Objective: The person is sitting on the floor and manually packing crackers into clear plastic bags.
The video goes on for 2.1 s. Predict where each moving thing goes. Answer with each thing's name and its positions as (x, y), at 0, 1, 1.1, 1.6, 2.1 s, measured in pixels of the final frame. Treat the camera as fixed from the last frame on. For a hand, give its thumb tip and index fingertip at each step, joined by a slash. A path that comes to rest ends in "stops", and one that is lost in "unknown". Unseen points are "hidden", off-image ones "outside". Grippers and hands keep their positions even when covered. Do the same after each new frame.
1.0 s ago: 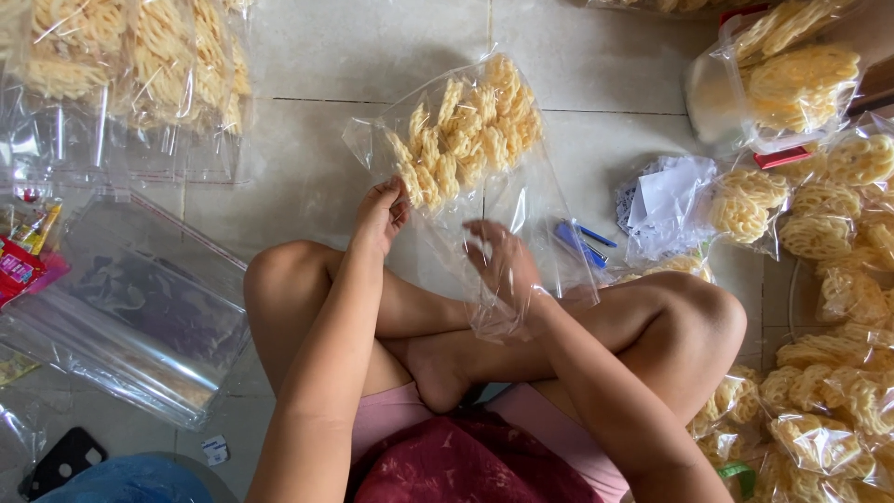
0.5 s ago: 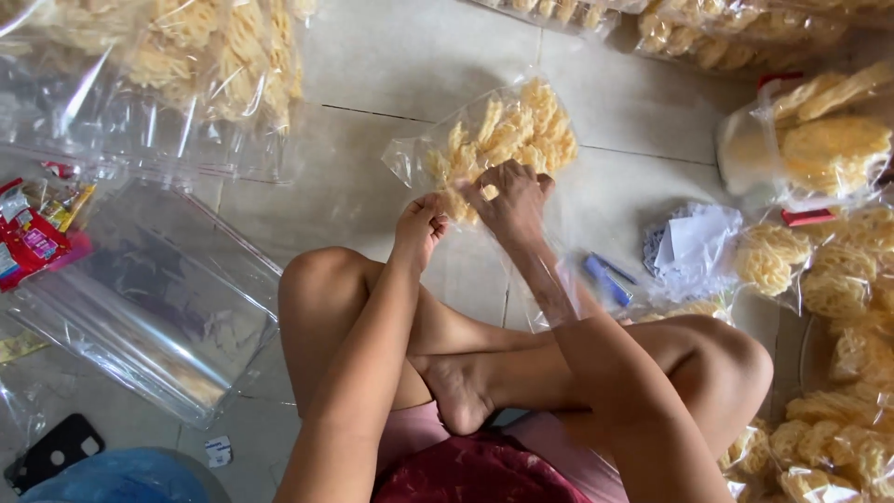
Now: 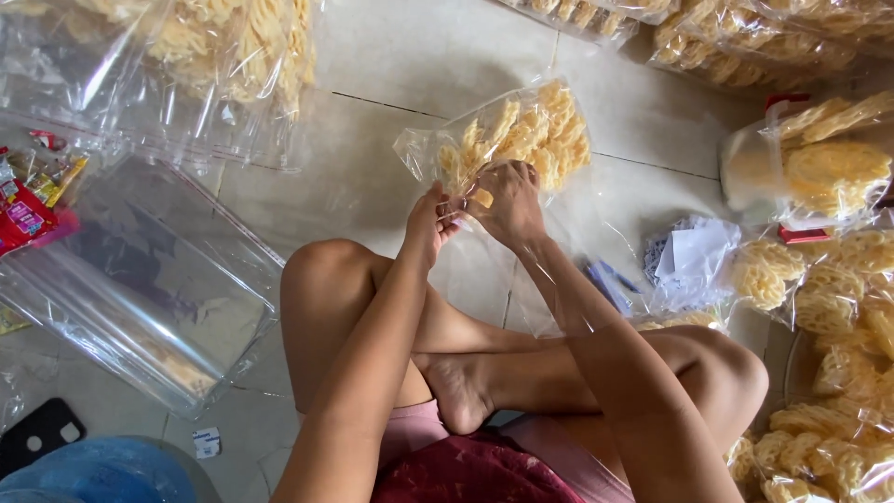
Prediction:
clear plastic bag of crackers: (514, 175) (525, 158) (528, 159) (517, 174) (517, 174)
right hand: (464, 202)/(472, 194) (479, 199)/(472, 171) (466, 199)/(462, 166) (708, 355)/(724, 329) outside

